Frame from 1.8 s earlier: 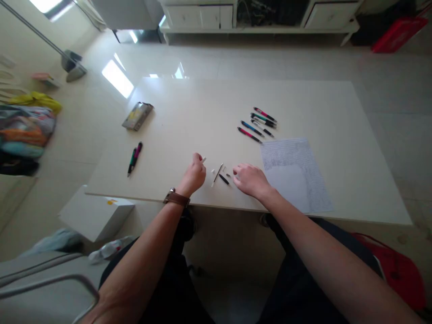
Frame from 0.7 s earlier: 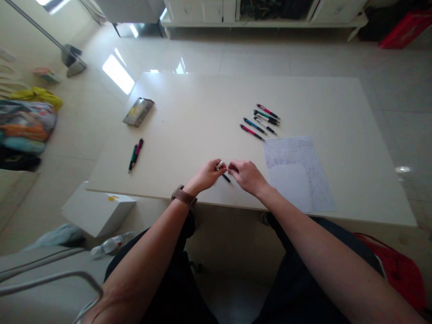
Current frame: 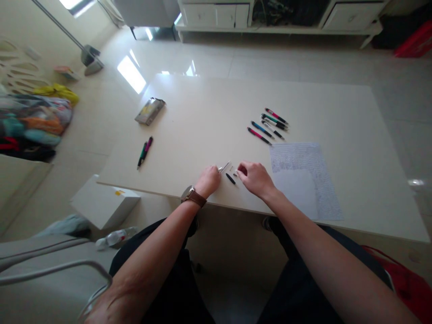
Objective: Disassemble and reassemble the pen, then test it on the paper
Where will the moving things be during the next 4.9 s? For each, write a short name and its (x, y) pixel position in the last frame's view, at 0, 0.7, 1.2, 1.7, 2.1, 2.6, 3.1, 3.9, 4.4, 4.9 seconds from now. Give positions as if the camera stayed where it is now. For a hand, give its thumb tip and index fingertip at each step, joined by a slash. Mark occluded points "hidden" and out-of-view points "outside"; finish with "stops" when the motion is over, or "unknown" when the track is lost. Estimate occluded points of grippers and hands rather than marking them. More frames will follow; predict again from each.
white pen barrel: (220, 168) (223, 161) (229, 164) (227, 162) (224, 161) (226, 158) (229, 162) stops
thin ink refill: (225, 167) (231, 150) (240, 153) (247, 151) (244, 153) (245, 152) (246, 151) (239, 155) stops
left hand: (218, 172)/(218, 176) (238, 163)/(237, 164) (241, 166)/(239, 171) (241, 166)/(239, 168) (239, 164)/(236, 167) (231, 159)/(229, 159) (233, 162)/(232, 164) (235, 164)/(236, 165) (238, 164)/(238, 166) (238, 160)/(238, 161)
right hand: (239, 172)/(238, 175) (235, 164)/(237, 168) (244, 152)/(243, 157) (249, 149)/(250, 154) (245, 151)/(248, 155) (250, 149)/(254, 152) (252, 147)/(255, 151) (240, 156)/(242, 159) (240, 157)/(242, 159) (242, 154)/(240, 151)

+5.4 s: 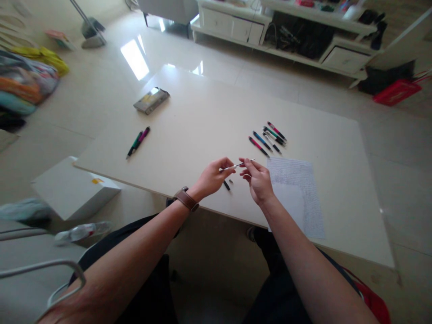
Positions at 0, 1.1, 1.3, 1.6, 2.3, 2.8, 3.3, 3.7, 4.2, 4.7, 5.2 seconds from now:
white pen barrel: (230, 168) (214, 162) (211, 163) (211, 160) (206, 159) (212, 159) (219, 168) (223, 168) (223, 168) (218, 164) (218, 163)
thin ink refill: (243, 163) (224, 158) (220, 156) (219, 156) (214, 155) (219, 156) (228, 165) (231, 164) (231, 165) (226, 158) (226, 160)
black pen grip section: (227, 185) (227, 185) (227, 185) (227, 185) (227, 185) (227, 185) (227, 185) (227, 185) (227, 185) (225, 182) (237, 162)
left hand: (236, 170)/(234, 171) (217, 164)/(218, 167) (213, 163)/(213, 168) (214, 162)/(217, 167) (209, 159)/(213, 165) (213, 160)/(216, 166) (222, 169)/(224, 174) (225, 169)/(228, 174) (227, 169)/(229, 174) (220, 167)/(224, 167) (221, 163)/(224, 170)
right hand: (245, 159)/(240, 159) (234, 175)/(228, 171) (234, 173)/(229, 172) (232, 171)/(228, 173) (213, 172)/(209, 176) (224, 159)/(222, 156) (239, 161)/(242, 158) (240, 160)/(245, 158) (233, 163)/(239, 159) (227, 183)/(229, 183) (237, 160)/(241, 156)

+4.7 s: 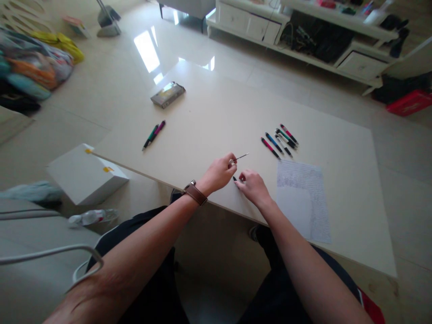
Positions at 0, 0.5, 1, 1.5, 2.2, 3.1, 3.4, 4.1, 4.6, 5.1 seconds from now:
black pen grip section: (236, 180) (251, 162) (251, 161) (243, 166) stops
small metal pen tip cone: (242, 180) (242, 180) (242, 180) (242, 180) (250, 163) stops
right hand: (238, 181)/(240, 182) (251, 160)/(255, 157) (254, 159)/(255, 156) (239, 171)/(242, 162) (249, 163)/(249, 162) (246, 166)/(247, 164) (247, 165)/(248, 163) (248, 164)/(250, 167) stops

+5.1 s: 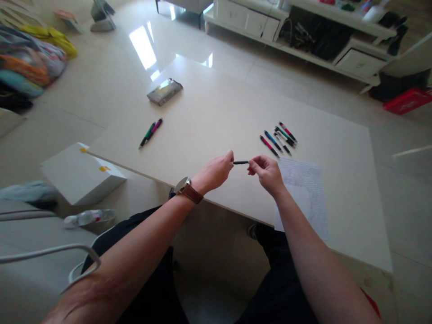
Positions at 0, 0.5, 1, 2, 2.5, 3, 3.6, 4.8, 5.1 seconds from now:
white pen barrel: (232, 163) (234, 166) (234, 166) (252, 164) (255, 177) (321, 177) (351, 179) (336, 176) (336, 178)
black pen grip section: (241, 162) (243, 165) (243, 166) (241, 167) (245, 175) (318, 183) (325, 182) (310, 181) (310, 183)
small metal pen tip cone: (250, 162) (252, 165) (251, 166) hidden hidden hidden (319, 183) (305, 183) (305, 184)
left hand: (233, 166)/(234, 164) (235, 168)/(236, 167) (235, 168)/(236, 167) (235, 170)/(236, 171) (247, 175)/(250, 165) (278, 217)/(290, 210) (274, 218)/(286, 208) (252, 213)/(279, 208) (252, 213)/(279, 208)
right hand: (248, 160)/(250, 166) (251, 158)/(253, 175) (252, 158)/(252, 174) (246, 164)/(247, 164) (258, 179)/(255, 179) (327, 168)/(315, 182) (372, 175)/(351, 191) (357, 170)/(334, 187) (355, 171)/(335, 187)

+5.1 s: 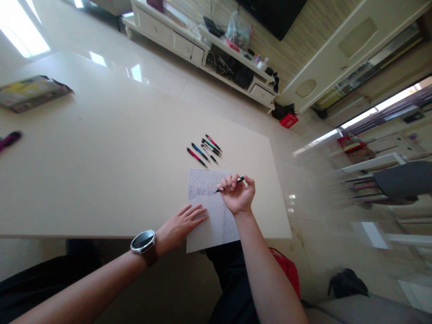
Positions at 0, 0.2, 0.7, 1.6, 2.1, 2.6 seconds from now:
white pen barrel: (237, 181) (237, 182) (234, 182) (215, 196) (215, 199) (218, 185)
black pen grip section: (221, 189) (220, 190) (218, 189) (205, 194) (207, 198) (210, 186)
left hand: (183, 232)/(209, 217) (182, 233)/(210, 217) (185, 235)/(209, 218) (192, 230)/(208, 222) (195, 230)/(208, 222) (191, 232)/(209, 221)
right hand: (246, 174)/(238, 189) (247, 174)/(238, 190) (246, 173)/(238, 189) (201, 192)/(200, 196) (201, 200)/(203, 202) (206, 185)/(205, 189)

